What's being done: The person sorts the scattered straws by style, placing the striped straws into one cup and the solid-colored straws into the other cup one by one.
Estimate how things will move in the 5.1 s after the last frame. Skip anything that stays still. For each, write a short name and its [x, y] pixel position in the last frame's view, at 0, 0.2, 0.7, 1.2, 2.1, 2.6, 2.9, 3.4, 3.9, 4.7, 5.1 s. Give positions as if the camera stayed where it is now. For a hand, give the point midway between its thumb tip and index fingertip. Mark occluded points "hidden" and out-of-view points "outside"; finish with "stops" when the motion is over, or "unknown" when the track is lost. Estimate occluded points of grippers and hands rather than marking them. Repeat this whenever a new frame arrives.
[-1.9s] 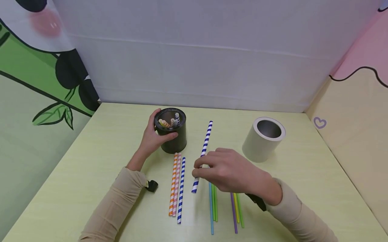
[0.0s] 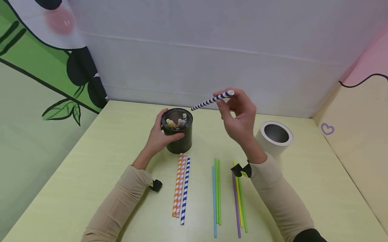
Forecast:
blue and white striped straw: [212, 101] [207, 101] [200, 101] [192, 102] [186, 109] [185, 113] [185, 115] [183, 116] [184, 116] hidden hidden
right hand: [215, 98] [210, 97] [202, 96] [193, 97] [184, 105] [181, 110] [181, 112] [179, 114] [179, 115] [184, 113] [193, 112]

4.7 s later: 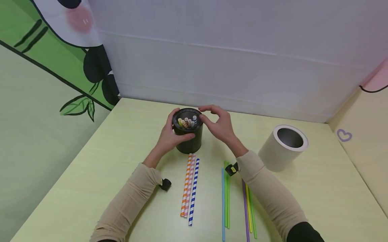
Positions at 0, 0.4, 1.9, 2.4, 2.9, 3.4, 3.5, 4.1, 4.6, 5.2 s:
right hand: [196, 113] [205, 113] [185, 171] [178, 193] [177, 202] [178, 203] [179, 203] [177, 201] [176, 195] [179, 182]

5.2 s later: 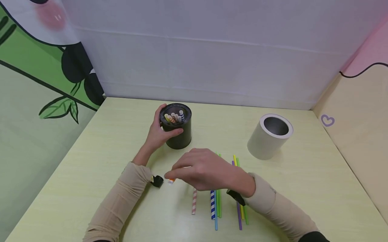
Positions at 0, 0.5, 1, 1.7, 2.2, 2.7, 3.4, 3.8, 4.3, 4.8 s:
orange and white striped straw: [173, 179] [187, 161] [203, 139] [209, 101] [199, 94] [191, 101] [187, 108] [186, 110] stops
right hand: [168, 175] [177, 159] [193, 139] [208, 94] [198, 86] [187, 93] [181, 102] [180, 106] [182, 108] [193, 112]

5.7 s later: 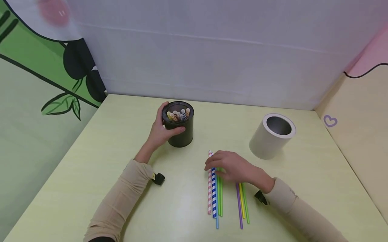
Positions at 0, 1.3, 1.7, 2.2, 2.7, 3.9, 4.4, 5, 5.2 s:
pink and white striped straw: [210, 182] [209, 183] [209, 184] [212, 180] [213, 167] [222, 114] [214, 96] [198, 89] [193, 94]
right hand: [205, 171] [202, 200] [202, 201] [203, 197] [200, 178] [218, 111] [214, 89] [199, 80] [192, 85]

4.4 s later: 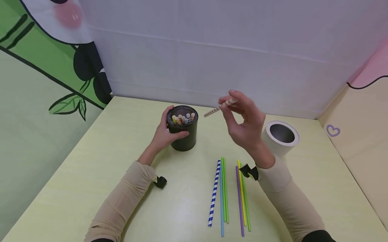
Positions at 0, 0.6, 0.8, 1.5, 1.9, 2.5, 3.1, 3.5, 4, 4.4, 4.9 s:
pink and white striped straw: [218, 109] [203, 101] [198, 104] [193, 115] [190, 118] [187, 121] stops
right hand: [219, 101] [204, 91] [197, 94] [187, 109] [184, 115] [184, 119] [183, 126] [190, 131] [201, 150] [207, 163] [205, 188]

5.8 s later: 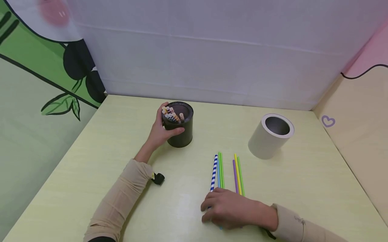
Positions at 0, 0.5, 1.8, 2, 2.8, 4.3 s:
blue and white striped straw: [213, 186] [212, 186] [210, 166] [209, 157] [202, 122] [177, 110]
right hand: [202, 220] [201, 216] [197, 193] [196, 184] [201, 138] [171, 109]

